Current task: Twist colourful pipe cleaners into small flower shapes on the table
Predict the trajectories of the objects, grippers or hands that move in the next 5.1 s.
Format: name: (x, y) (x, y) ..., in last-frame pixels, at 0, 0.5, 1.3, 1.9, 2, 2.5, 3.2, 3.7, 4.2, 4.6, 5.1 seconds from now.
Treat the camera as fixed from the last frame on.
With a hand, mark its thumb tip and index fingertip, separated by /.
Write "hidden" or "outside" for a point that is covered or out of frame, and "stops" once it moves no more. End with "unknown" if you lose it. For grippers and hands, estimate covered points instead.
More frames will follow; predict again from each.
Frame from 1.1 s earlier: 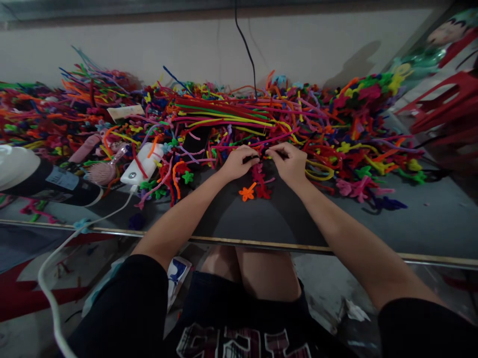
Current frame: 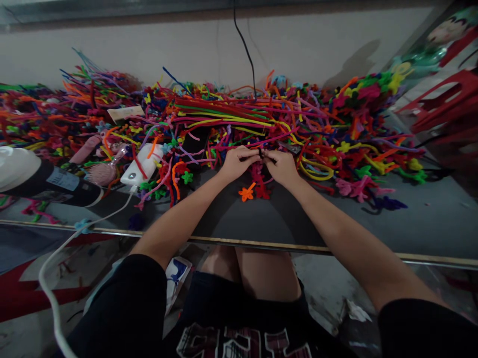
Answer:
black pipe cleaner: (261, 154) (260, 153) (259, 154) (259, 155) (259, 155) (265, 159) (264, 161) (263, 161) (261, 162) (259, 164) (262, 158)
left hand: (259, 158)/(263, 153) (259, 159)/(260, 157) (256, 157)/(258, 155) (255, 157)/(259, 157) (255, 157)/(259, 156) (254, 160)/(264, 158) (255, 166)/(266, 162) (254, 164)/(263, 162) (254, 164)/(256, 165) (256, 167)/(251, 168) (258, 156)/(255, 166)
right hand: (263, 157)/(258, 161) (266, 153)/(257, 150) (261, 159)/(257, 160) (259, 160)/(257, 161) (260, 158)/(258, 161) (258, 165)/(256, 164) (260, 170)/(258, 167) (259, 170)/(257, 167) (259, 170)/(261, 171) (259, 170)/(259, 170) (262, 160)/(260, 161)

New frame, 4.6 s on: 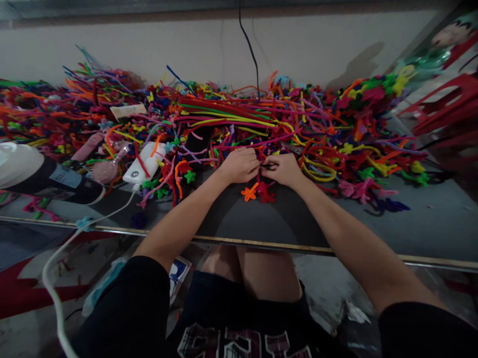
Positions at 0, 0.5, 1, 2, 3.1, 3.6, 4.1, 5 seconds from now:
left hand: (259, 167)/(254, 168) (262, 156)/(259, 166) (264, 157)/(260, 162) (260, 160)/(257, 160) (261, 161)/(255, 162) (261, 163)/(257, 162) stops
right hand: (262, 170)/(262, 170) (265, 160)/(263, 161) (267, 159)/(264, 156) (264, 162)/(261, 158) (263, 163)/(260, 161) (262, 165)/(260, 163) (261, 166)/(261, 168) (261, 167)/(262, 168)

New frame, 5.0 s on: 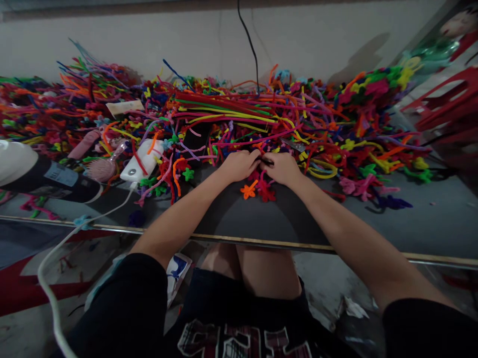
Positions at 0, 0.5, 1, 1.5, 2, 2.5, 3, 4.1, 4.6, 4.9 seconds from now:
left hand: (259, 161)/(257, 157) (258, 162)/(256, 157) (258, 162)/(256, 157) (259, 162)/(257, 157) (259, 162)/(256, 157) (269, 172)/(256, 157) (261, 159)/(257, 157) (260, 153)/(256, 160) stops
right hand: (260, 164)/(261, 165) (260, 163)/(261, 164) (260, 164)/(261, 164) (260, 164)/(262, 165) (261, 164)/(261, 164) (260, 163)/(260, 164) (260, 162)/(260, 163) (271, 145)/(271, 145) (265, 152)/(259, 154) (264, 152)/(259, 151)

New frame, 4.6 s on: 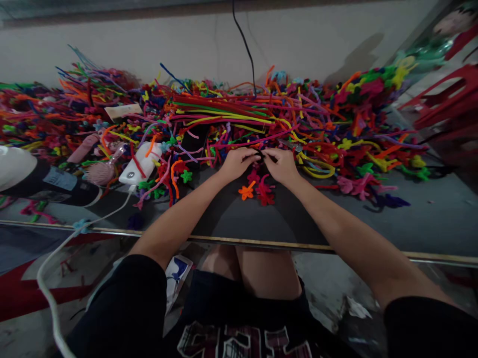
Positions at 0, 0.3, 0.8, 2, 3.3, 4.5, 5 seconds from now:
right hand: (262, 153)/(257, 155) (262, 153)/(257, 152) (262, 153)/(257, 155) (259, 164)/(264, 165) (256, 162)/(257, 164) stops

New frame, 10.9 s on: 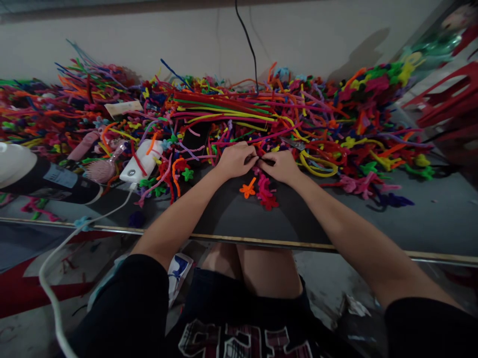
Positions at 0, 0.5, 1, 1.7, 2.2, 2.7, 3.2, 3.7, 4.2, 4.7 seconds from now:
left hand: (256, 158)/(253, 159) (257, 152)/(254, 157) (257, 148)/(254, 154) (261, 152)/(256, 156) (259, 154)/(257, 159) (258, 155)/(258, 159) (252, 152)/(259, 151) (253, 158)/(260, 159) (257, 156)/(254, 160) (260, 148)/(251, 159)
right hand: (259, 161)/(263, 169) (261, 157)/(259, 159) (261, 153)/(258, 153) (260, 156)/(258, 162) (259, 159)/(257, 163) (259, 160)/(258, 166) (260, 157)/(262, 164) (260, 162)/(257, 163) (262, 160)/(262, 163) (261, 156)/(260, 158)

